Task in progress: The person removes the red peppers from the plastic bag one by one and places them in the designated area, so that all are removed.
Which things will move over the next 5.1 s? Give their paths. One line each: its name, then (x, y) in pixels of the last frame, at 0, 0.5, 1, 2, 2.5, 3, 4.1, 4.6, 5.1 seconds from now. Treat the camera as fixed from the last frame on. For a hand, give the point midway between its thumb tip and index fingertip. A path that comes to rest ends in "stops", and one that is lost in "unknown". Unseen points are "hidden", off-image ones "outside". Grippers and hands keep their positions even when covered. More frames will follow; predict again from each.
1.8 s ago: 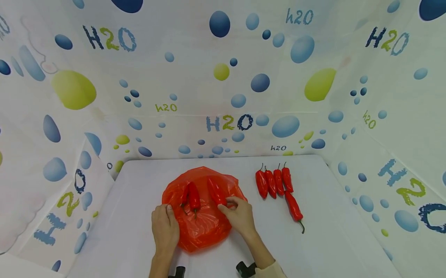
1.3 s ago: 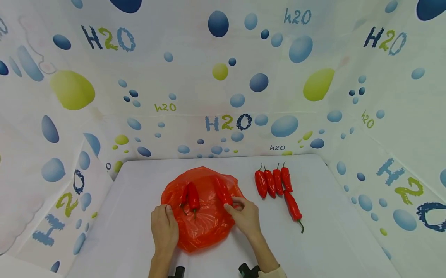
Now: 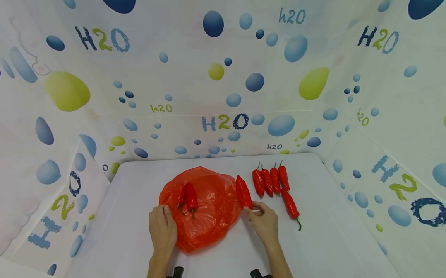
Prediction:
red pepper: (243, 193) (255, 195) (261, 196) (275, 201) (279, 204) stops
right hand: (243, 205) (253, 206) (259, 207) (274, 211) (278, 214) (278, 215) (282, 213) (276, 205) (257, 197)

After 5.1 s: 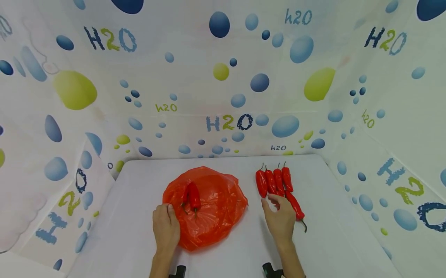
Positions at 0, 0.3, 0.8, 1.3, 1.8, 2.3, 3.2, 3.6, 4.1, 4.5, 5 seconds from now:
right hand: (260, 198) (244, 193) (221, 196) (208, 198) (200, 201) (193, 203) stops

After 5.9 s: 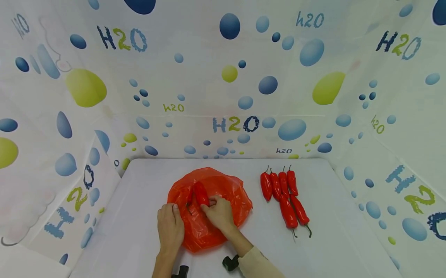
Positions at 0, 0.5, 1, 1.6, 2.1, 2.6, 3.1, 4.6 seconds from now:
red pepper: (201, 195) (203, 194) (206, 194) (211, 194) (216, 195) (222, 196) (232, 195) (272, 201)
right hand: (199, 201) (200, 201) (204, 201) (209, 202) (213, 204) (220, 206) (229, 206) (269, 211)

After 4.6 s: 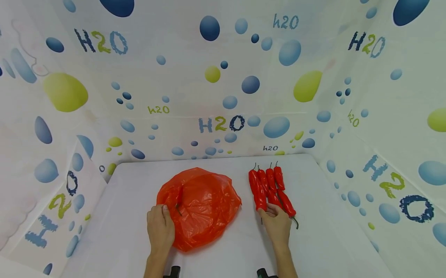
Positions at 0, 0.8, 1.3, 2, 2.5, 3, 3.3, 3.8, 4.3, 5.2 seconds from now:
red pepper: (259, 196) (266, 202) (268, 205) stops
right hand: (257, 206) (264, 212) (267, 213) (267, 208) (238, 195) (213, 194) (203, 195) (189, 200) (181, 203) (171, 205)

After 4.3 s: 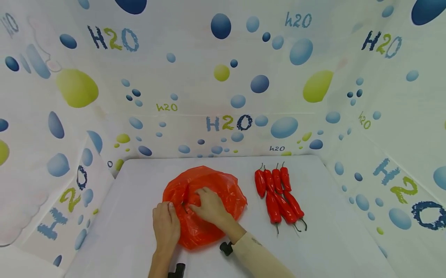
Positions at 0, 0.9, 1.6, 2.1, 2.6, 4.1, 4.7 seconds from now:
red pepper: (185, 194) (187, 193) (189, 193) (189, 193) (190, 192) (200, 189) (205, 189)
right hand: (187, 200) (177, 202) (179, 199) (182, 199) (184, 198) (197, 192) (201, 193)

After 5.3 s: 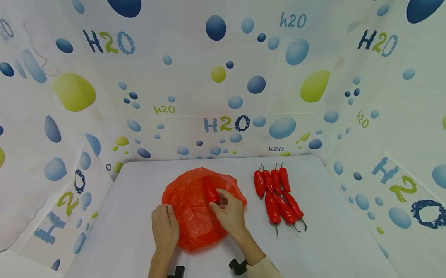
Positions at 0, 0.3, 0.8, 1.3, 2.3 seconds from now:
red pepper: (210, 191) (216, 191) (227, 194) (237, 194) (260, 202)
right hand: (207, 196) (213, 197) (223, 199) (235, 200) (257, 210)

